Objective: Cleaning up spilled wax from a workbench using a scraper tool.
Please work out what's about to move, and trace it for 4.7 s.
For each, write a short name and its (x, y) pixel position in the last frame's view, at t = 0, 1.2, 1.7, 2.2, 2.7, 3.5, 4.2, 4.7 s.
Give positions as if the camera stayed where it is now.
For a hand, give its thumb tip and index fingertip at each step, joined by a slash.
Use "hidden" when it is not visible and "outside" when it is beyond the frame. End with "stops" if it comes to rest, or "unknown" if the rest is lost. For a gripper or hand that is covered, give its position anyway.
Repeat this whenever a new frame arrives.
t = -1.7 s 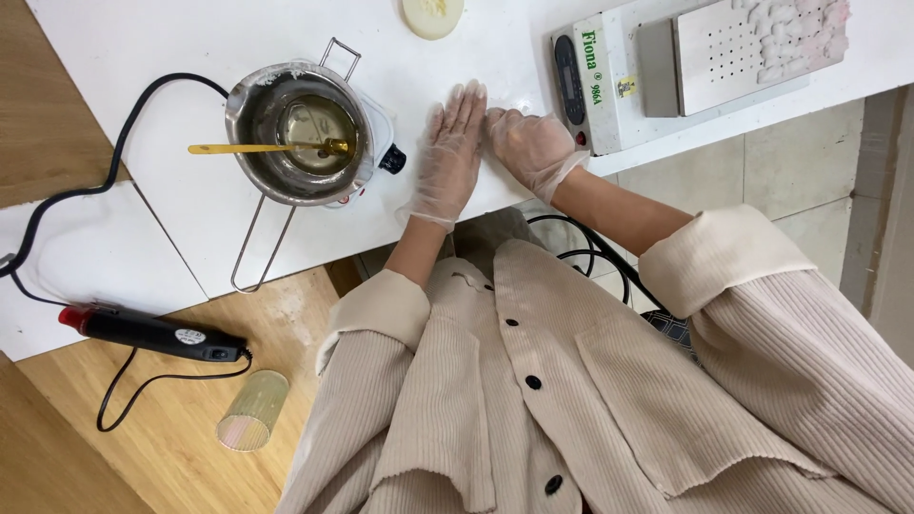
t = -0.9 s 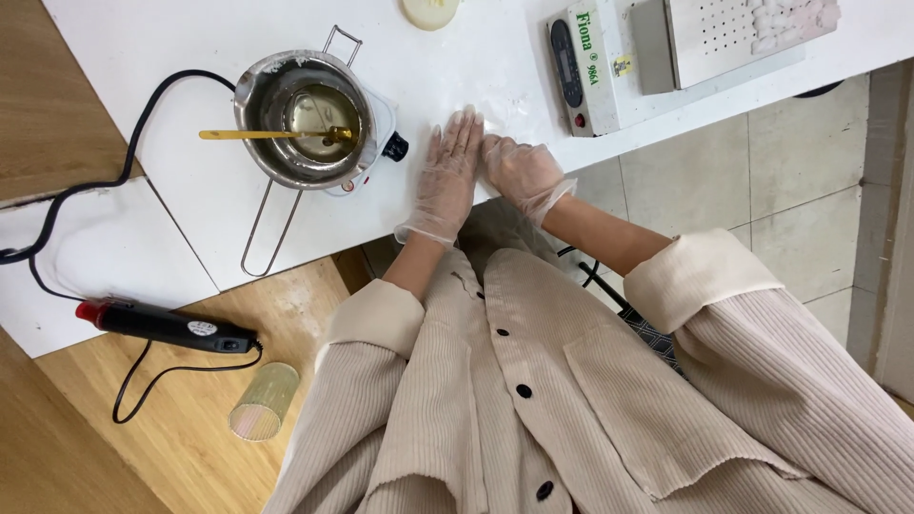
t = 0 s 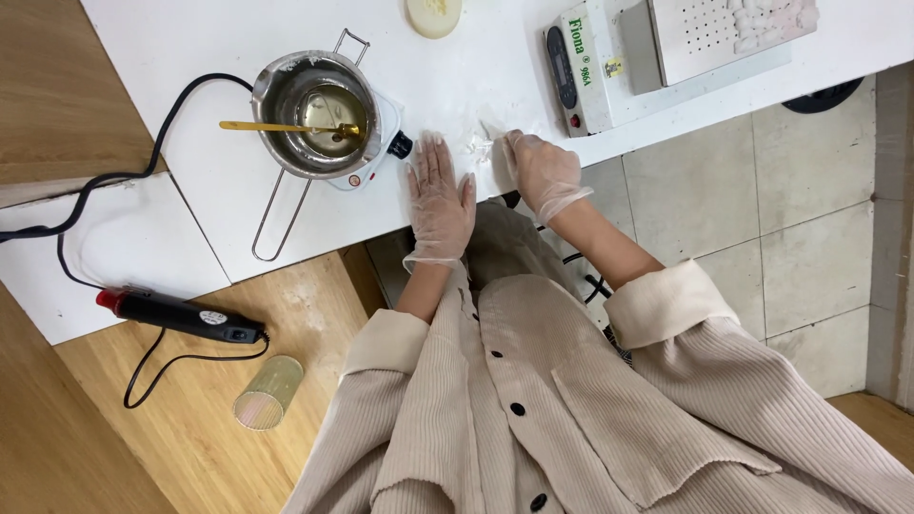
small scraper with yellow handle: (494, 133) (517, 123) (531, 127) (535, 115) (529, 109) (529, 122) (511, 148) (486, 162)
left hand: (470, 175)/(435, 137) (462, 161)/(443, 118) (460, 161)/(442, 117) stops
right hand: (510, 144)/(518, 144) (532, 145)/(539, 126) (543, 149)/(540, 131) (544, 148)/(546, 122) (544, 146)/(540, 114) (532, 142)/(547, 142) (519, 168)/(532, 159) (500, 187)/(502, 180)

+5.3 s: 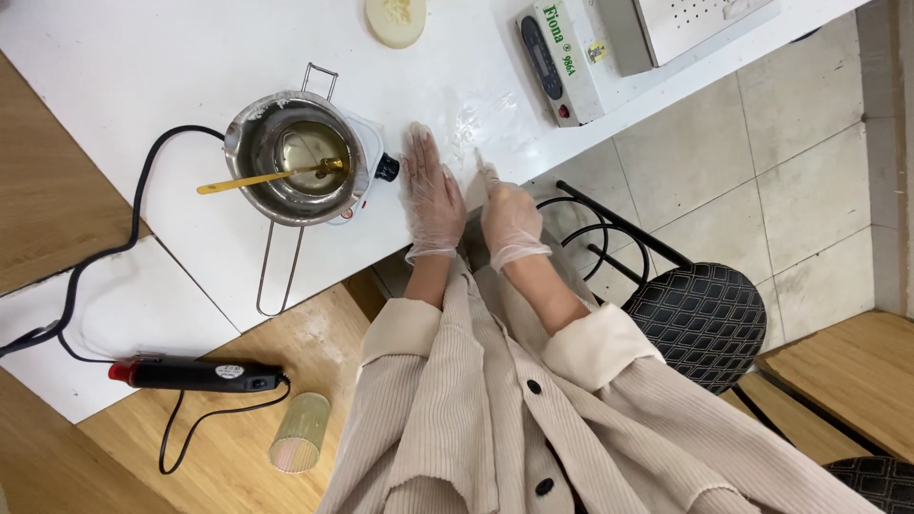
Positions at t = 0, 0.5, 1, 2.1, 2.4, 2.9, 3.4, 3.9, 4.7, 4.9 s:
small scraper with yellow handle: (481, 163) (479, 109) (481, 142) (491, 140) (461, 90) (458, 100) (483, 94) (472, 120) (458, 131) (461, 116)
clump of white wax shavings: (463, 130) (463, 130) (463, 130) (463, 130) (463, 130) (457, 209) (445, 239) (449, 241) (457, 246) (460, 248)
left hand: (447, 175)/(420, 131) (445, 174)/(417, 133) (444, 173)/(417, 133) (443, 171)/(416, 132) (447, 204)/(422, 168) (432, 226)/(451, 208) (431, 259)/(443, 240) (435, 260)/(449, 242) (429, 262)/(466, 243) (424, 266)/(466, 244)
right hand: (492, 190)/(489, 181) (492, 133)/(494, 125) (520, 169)/(495, 139) (500, 169)/(501, 159) (482, 101)/(489, 98) (484, 106)/(492, 93) (504, 110)/(507, 94) (501, 125)/(497, 112) (496, 128)/(453, 116) (499, 122)/(455, 109)

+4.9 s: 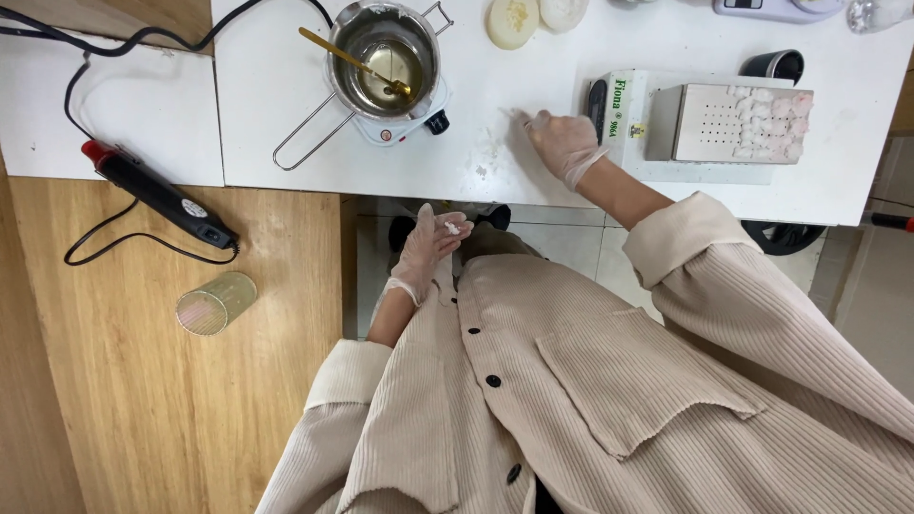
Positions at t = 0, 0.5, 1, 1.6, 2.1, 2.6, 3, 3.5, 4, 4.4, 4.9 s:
small scraper with yellow handle: (520, 117) (517, 143) (508, 142) (504, 142) (515, 133) (499, 137) (497, 136) (494, 135) (503, 128) (485, 138) (492, 137)
left hand: (426, 202)/(464, 216) (426, 199)/(467, 215) (424, 204)/(466, 222) (427, 201)/(470, 221) (427, 192)/(467, 214) (426, 184)/(465, 212) stops
right hand: (544, 138)/(519, 110) (538, 153)/(536, 140) (536, 157)/(509, 127) (536, 168)/(512, 132) (521, 151)/(530, 141) (514, 153)/(526, 157) (510, 153)/(524, 159) (515, 161)/(519, 151) (512, 143)/(522, 140) (509, 156)/(498, 133) (510, 156)/(510, 144)

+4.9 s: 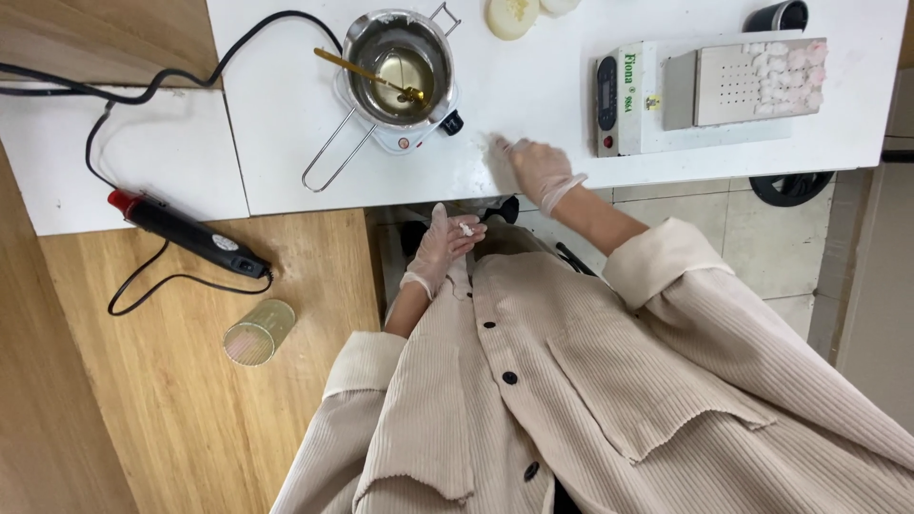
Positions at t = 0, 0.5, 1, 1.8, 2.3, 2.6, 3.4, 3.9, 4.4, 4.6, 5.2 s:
small scraper with yellow handle: (500, 143) (552, 121) (542, 133) (500, 134) (507, 123) (528, 138) (500, 163) (493, 157) (490, 161) (495, 155) (494, 167)
clump of white wax shavings: (467, 228) (469, 229) (471, 233) (466, 233) (466, 233) (468, 222) (475, 209) (469, 206) stops
left hand: (437, 203)/(478, 221) (441, 202)/(480, 219) (442, 203)/(480, 222) (437, 208)/(476, 223) (436, 207)/(476, 221) (440, 191)/(478, 213) (425, 165)/(473, 191) stops
right hand: (521, 160)/(519, 148) (566, 144)/(561, 131) (555, 154)/(556, 145) (518, 159)/(489, 131) (525, 141)/(495, 126) (556, 159)/(537, 142) (517, 183)/(510, 172) (513, 178)/(509, 167) (509, 181)/(495, 152) (512, 180)/(495, 156) (502, 177)/(509, 181)

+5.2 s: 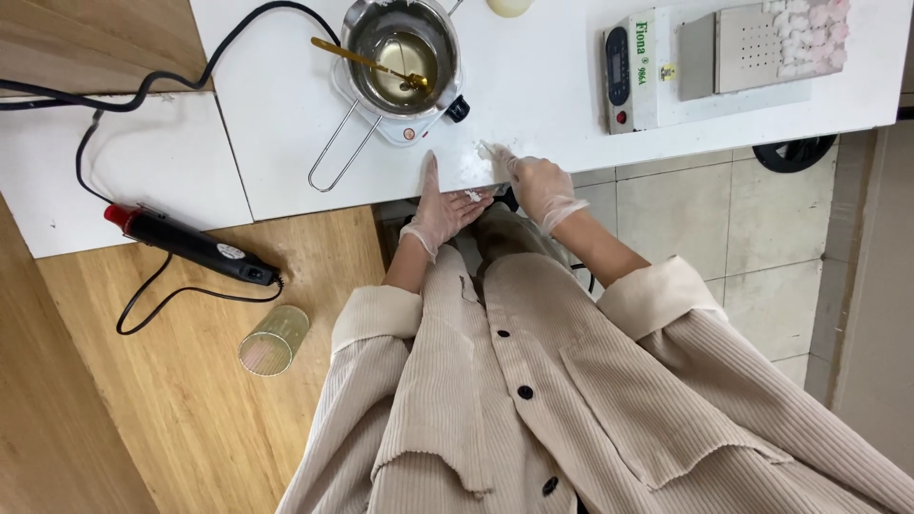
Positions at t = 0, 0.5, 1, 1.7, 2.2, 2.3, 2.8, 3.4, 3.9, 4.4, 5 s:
small scraper with yellow handle: (498, 154) (483, 159) (483, 164) (501, 142) (478, 163) (492, 146) (463, 164) (497, 156) (512, 154) (479, 173) (479, 170)
left hand: (425, 154)/(476, 180) (425, 153)/(476, 176) (425, 151)/(476, 175) (426, 151)/(479, 177) (420, 149)/(470, 170) (420, 148)/(470, 174) (419, 149)/(465, 174) (424, 151)/(463, 164) (425, 150)/(470, 169) stops
right hand: (508, 165)/(515, 168) (493, 176)/(489, 164) (496, 178)/(496, 171) (518, 168)/(513, 147) (488, 179)/(486, 165) (501, 168)/(499, 151) (481, 177)/(471, 158) (506, 177)/(505, 164) (516, 176)/(516, 159) (492, 191)/(488, 177) (491, 187)/(489, 171)

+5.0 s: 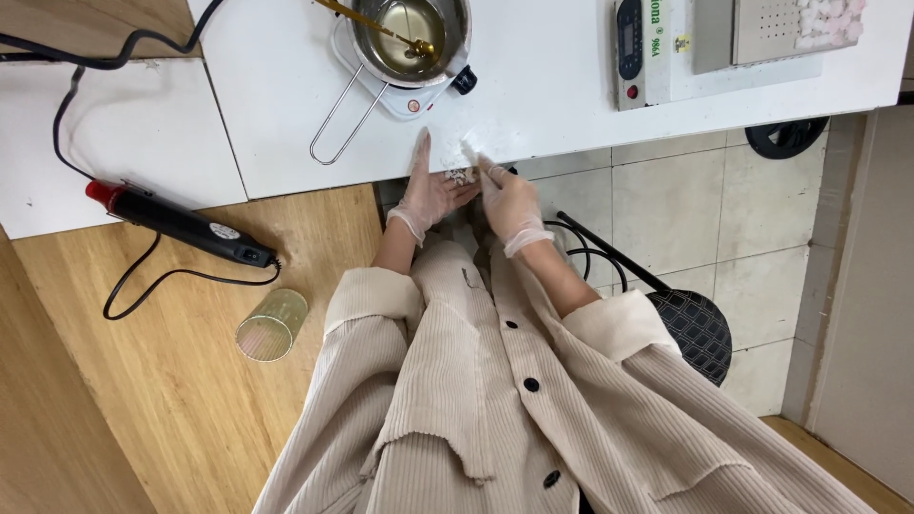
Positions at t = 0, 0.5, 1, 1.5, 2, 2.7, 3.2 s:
small scraper with yellow handle: (474, 157) (456, 171) (485, 117) (447, 158) (496, 159) (481, 189) (512, 168)
clump of white wax shavings: (460, 176) (449, 181) (448, 179) (439, 185) (443, 188) (466, 186) (461, 187)
left hand: (420, 134)/(469, 155) (420, 131)/(468, 150) (405, 137)/(454, 158) (403, 143)/(444, 166) (408, 147)/(461, 164) (438, 140)/(488, 161) (429, 149)/(481, 176)
right hand: (486, 175)/(485, 159) (465, 188)/(463, 177) (499, 141)/(493, 119) (460, 178)/(447, 157) (500, 179)/(497, 169) (494, 203)/(489, 190) (530, 182)/(508, 166)

